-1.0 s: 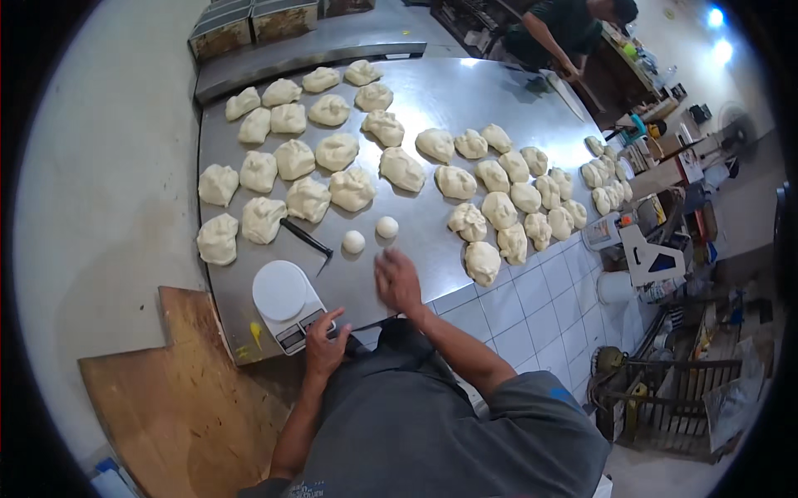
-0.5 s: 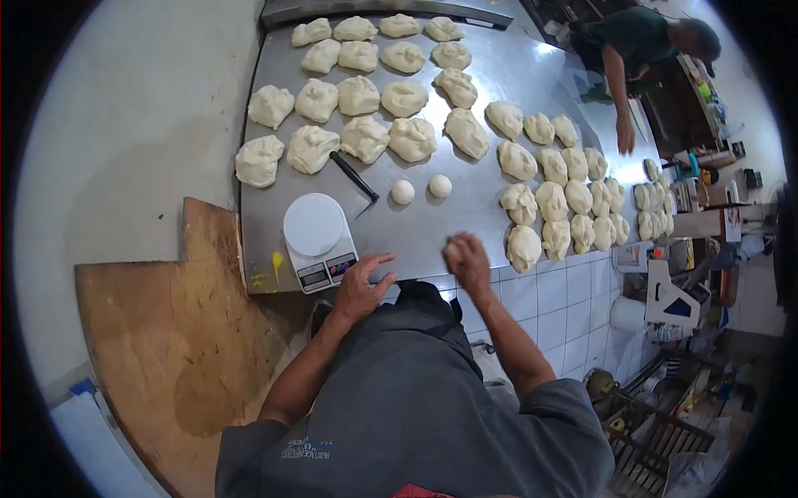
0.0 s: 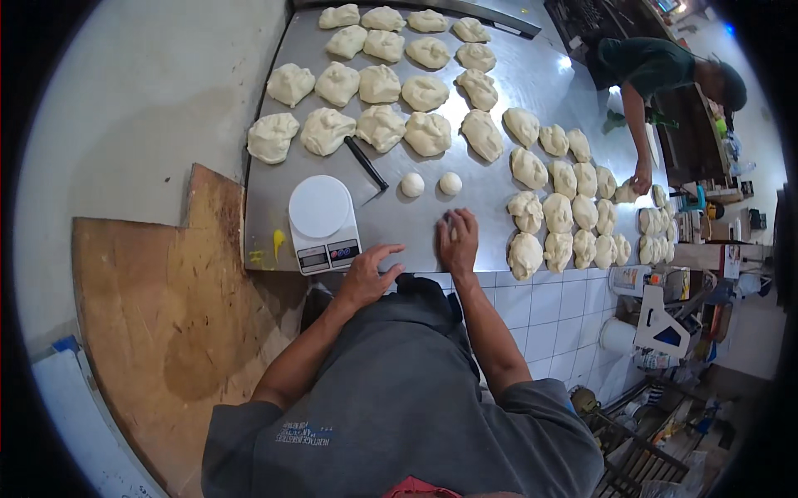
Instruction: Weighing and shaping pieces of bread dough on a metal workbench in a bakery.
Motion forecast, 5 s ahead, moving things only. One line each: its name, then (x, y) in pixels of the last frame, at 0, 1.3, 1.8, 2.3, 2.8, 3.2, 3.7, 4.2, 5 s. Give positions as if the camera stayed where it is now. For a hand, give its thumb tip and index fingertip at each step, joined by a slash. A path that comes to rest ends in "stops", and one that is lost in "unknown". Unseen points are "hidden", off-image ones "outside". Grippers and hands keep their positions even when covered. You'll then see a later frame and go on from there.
small round dough ball: (411, 186) (409, 187) (397, 213) stops
small round dough ball: (450, 184) (439, 187) (437, 215) stops
small round dough ball: (454, 230) (488, 221) stops
left hand: (398, 268)/(400, 249) (411, 199)/(413, 184) (404, 229)/(403, 206) (422, 259)/(424, 235) (460, 247)/(458, 214) (509, 340)/(518, 329) (673, 407)/(685, 403) (712, 388)/(722, 389) (746, 316)/(748, 316)
right hand: (440, 229)/(446, 216) (434, 196)/(430, 178) (455, 203)/(455, 177) (459, 218)/(463, 196) (489, 289)/(502, 269) (513, 328)/(519, 310) (560, 341)/(565, 329) (584, 344)/(586, 336) (631, 293)/(632, 282)

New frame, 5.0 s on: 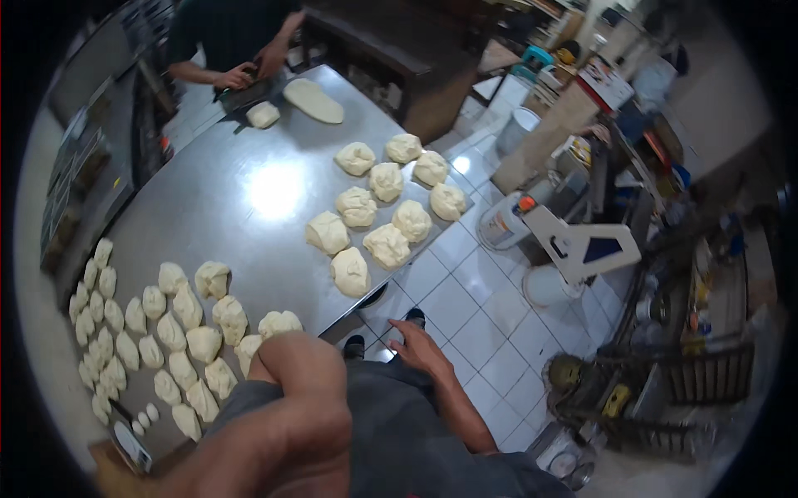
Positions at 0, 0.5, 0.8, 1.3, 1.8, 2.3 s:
right hand: (394, 342)/(393, 321) (432, 292)/(424, 274) (419, 297)/(404, 282) (428, 304)/(409, 293) (422, 301)/(405, 289) (397, 271)/(374, 242)

